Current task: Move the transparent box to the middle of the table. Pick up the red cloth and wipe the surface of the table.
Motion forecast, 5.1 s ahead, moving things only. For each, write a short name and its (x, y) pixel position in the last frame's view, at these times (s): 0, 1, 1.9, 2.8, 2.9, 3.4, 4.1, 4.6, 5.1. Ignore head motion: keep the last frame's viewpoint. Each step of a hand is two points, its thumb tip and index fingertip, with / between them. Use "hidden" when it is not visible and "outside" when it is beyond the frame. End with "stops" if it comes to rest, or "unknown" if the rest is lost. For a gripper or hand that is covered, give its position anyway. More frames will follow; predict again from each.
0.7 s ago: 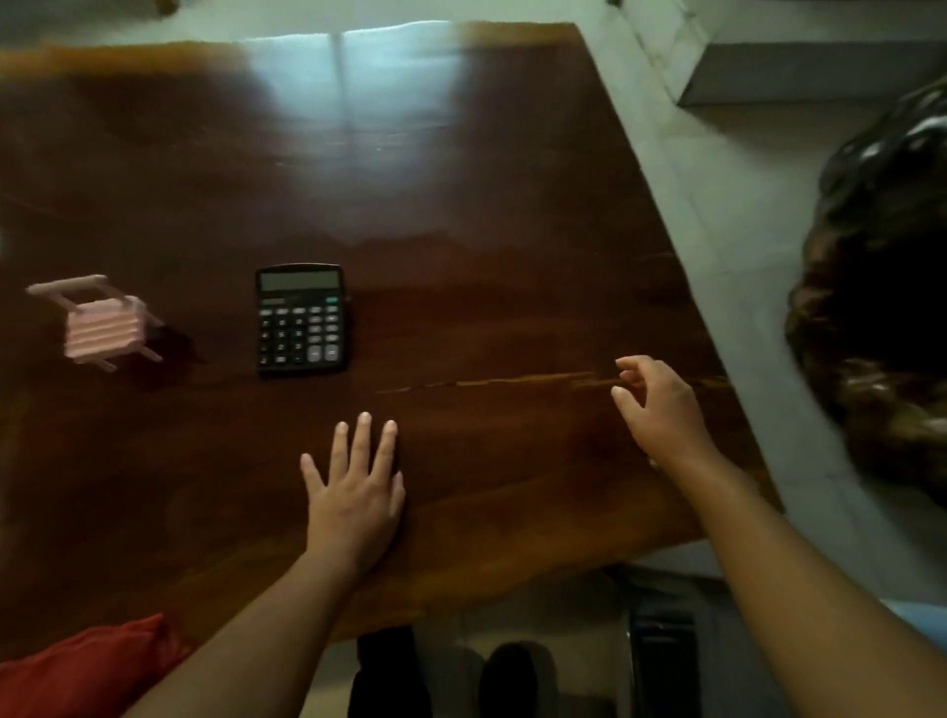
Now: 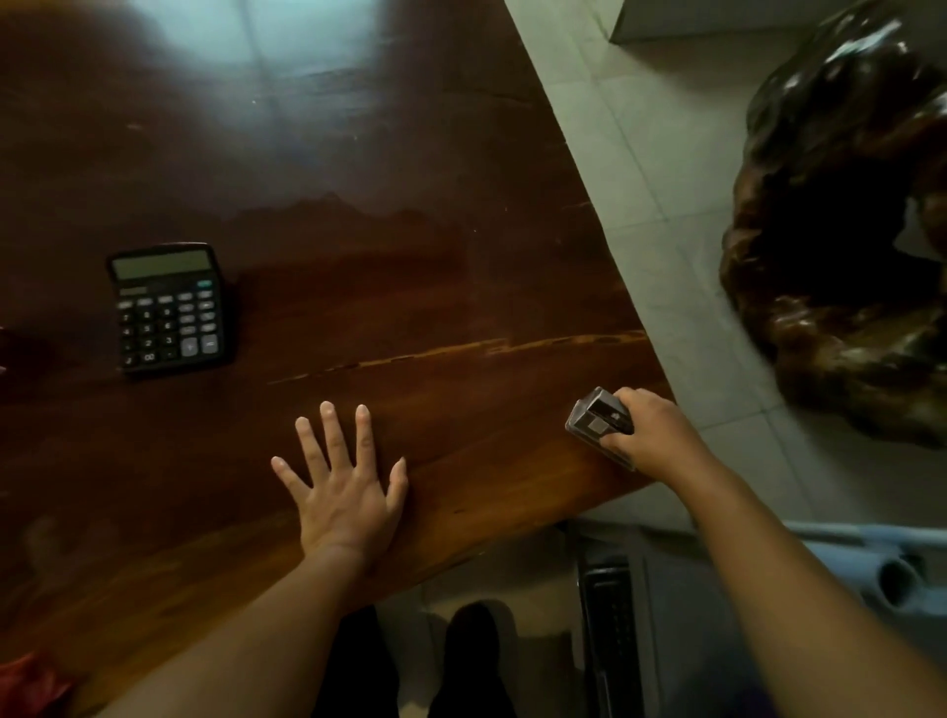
transparent plastic box: (604, 426) (341, 286) (339, 271) stops
red cloth: (27, 688) (27, 688) (27, 688) (27, 688) (27, 688) (27, 688) (27, 688) outside (8, 708)
left hand: (399, 459)/(355, 413) (315, 471)/(276, 429) (310, 466)/(268, 424) outside outside outside outside outside outside
right hand: (602, 437)/(605, 414) (332, 289)/(319, 264) (324, 320)/(320, 264) outside outside outside/(43, 613) outside outside outside

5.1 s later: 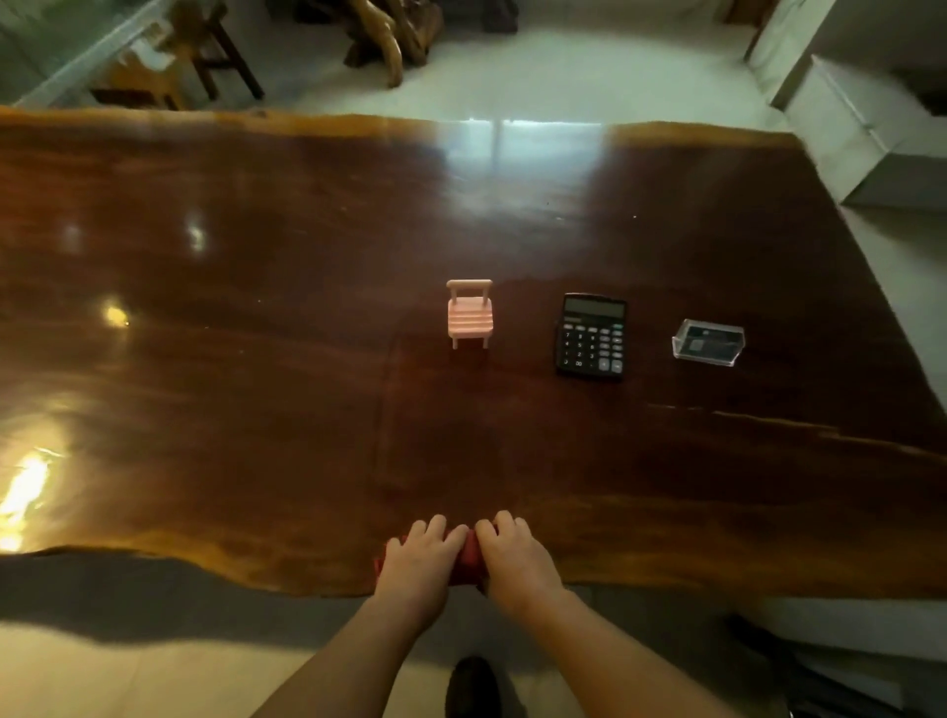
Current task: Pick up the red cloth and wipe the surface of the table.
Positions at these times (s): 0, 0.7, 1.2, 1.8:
red cloth: (465, 560) outside outside outside
left hand: (441, 572)/(467, 519) outside outside outside
right hand: (481, 576)/(473, 530) outside outside outside

